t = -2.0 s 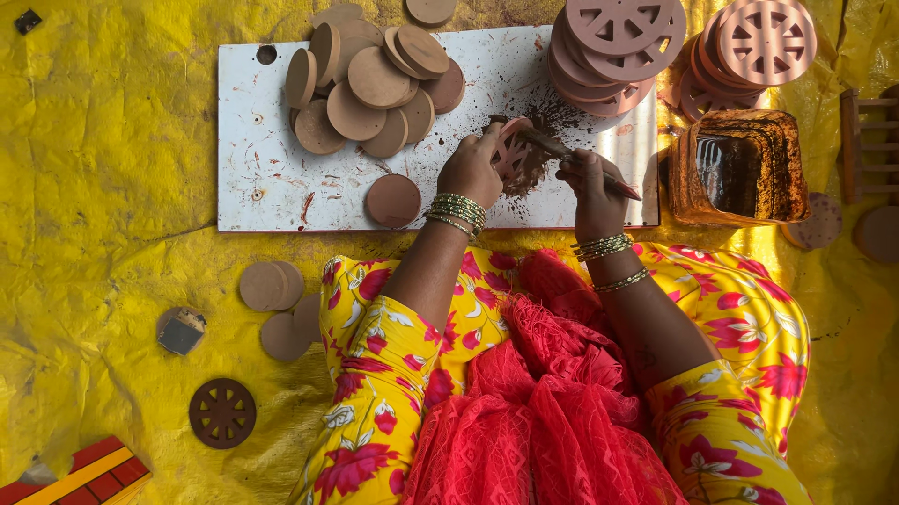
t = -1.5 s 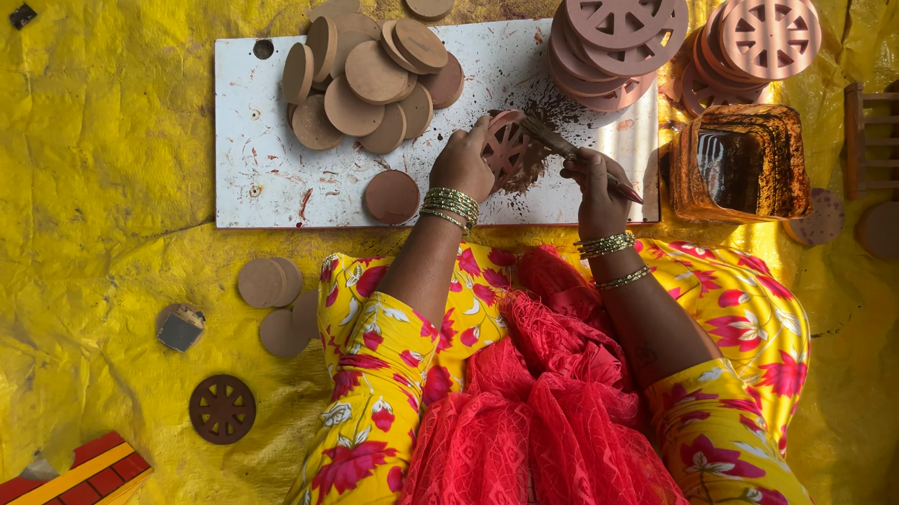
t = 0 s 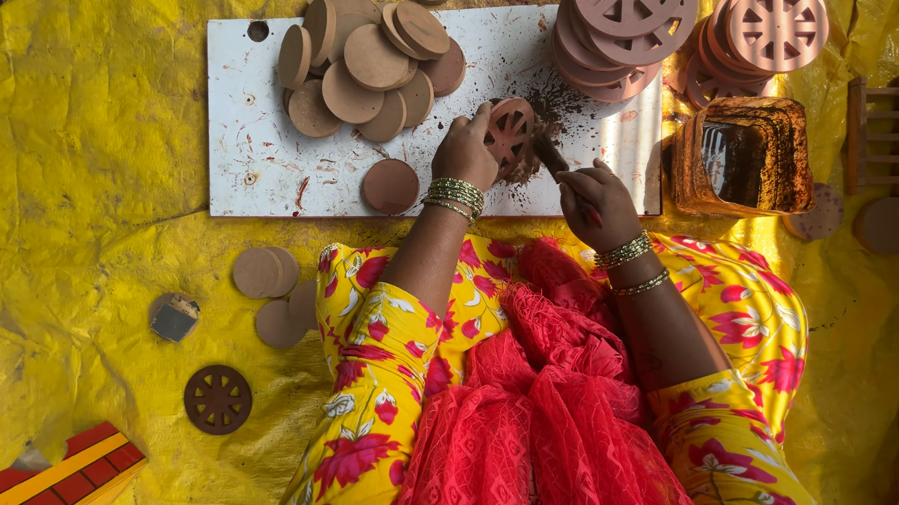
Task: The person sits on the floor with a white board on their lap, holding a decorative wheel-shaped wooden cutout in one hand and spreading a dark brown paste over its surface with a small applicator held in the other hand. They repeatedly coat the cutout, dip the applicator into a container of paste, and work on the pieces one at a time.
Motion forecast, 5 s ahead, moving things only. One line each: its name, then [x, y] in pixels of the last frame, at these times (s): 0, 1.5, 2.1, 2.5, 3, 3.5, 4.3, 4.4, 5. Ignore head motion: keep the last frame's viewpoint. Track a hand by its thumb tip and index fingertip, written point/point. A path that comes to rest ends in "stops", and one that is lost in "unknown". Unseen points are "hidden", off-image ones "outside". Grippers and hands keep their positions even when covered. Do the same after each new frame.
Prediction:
paintbrush with red-tipped handle: [566, 178] [553, 185] [533, 185] [535, 186] [536, 182] [538, 188] [545, 174] stops
left hand: [484, 152]/[488, 103] [482, 154]/[480, 114] [483, 153]/[462, 121] [488, 158]/[466, 126] [487, 155]/[466, 123] [510, 128]/[487, 109] [488, 132]/[474, 125] [487, 135]/[473, 123] [480, 138]/[472, 118]
right hand: [563, 188]/[557, 179] [550, 194]/[545, 183] [532, 195]/[525, 181] [534, 197]/[527, 184] [538, 194]/[532, 181] [538, 200]/[531, 189] [547, 182]/[539, 170] [549, 184]/[543, 173] [543, 188]/[537, 174]

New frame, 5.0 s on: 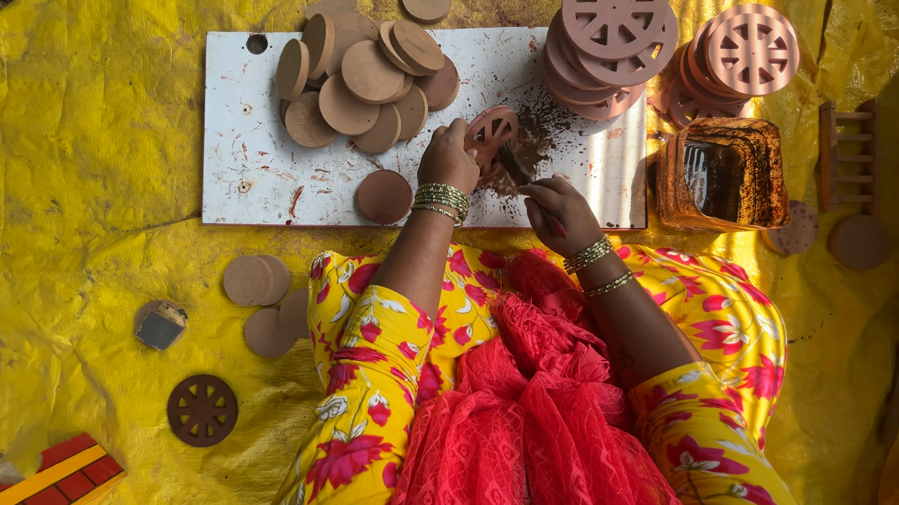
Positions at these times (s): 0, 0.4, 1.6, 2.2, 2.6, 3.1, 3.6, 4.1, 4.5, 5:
reddish-brown spoked wooden wheel: [490, 142] [490, 146] [495, 142] [493, 141] [491, 142] [490, 149] [500, 149] [507, 139] [519, 138] [519, 133]
paintbrush with red-tipped handle: [530, 191] [536, 189] [541, 180] [537, 180] [542, 173] [539, 180] [547, 182] [559, 170] stops
left hand: [472, 153]/[464, 133] [469, 156]/[462, 133] [474, 155]/[473, 128] [484, 145]/[473, 144] [479, 151]/[472, 141] [471, 164]/[473, 131] [475, 163]/[480, 130] [489, 157]/[491, 126] [500, 158]/[501, 125] [503, 151]/[501, 125]
right hand: [533, 202]/[527, 188] [536, 201]/[534, 185] [534, 193]/[531, 185] [530, 191]/[532, 177] [546, 175]/[542, 167] [540, 183]/[534, 176] [549, 186]/[544, 177] [558, 177]/[555, 166] [568, 176]/[563, 165] [568, 175]/[562, 164]

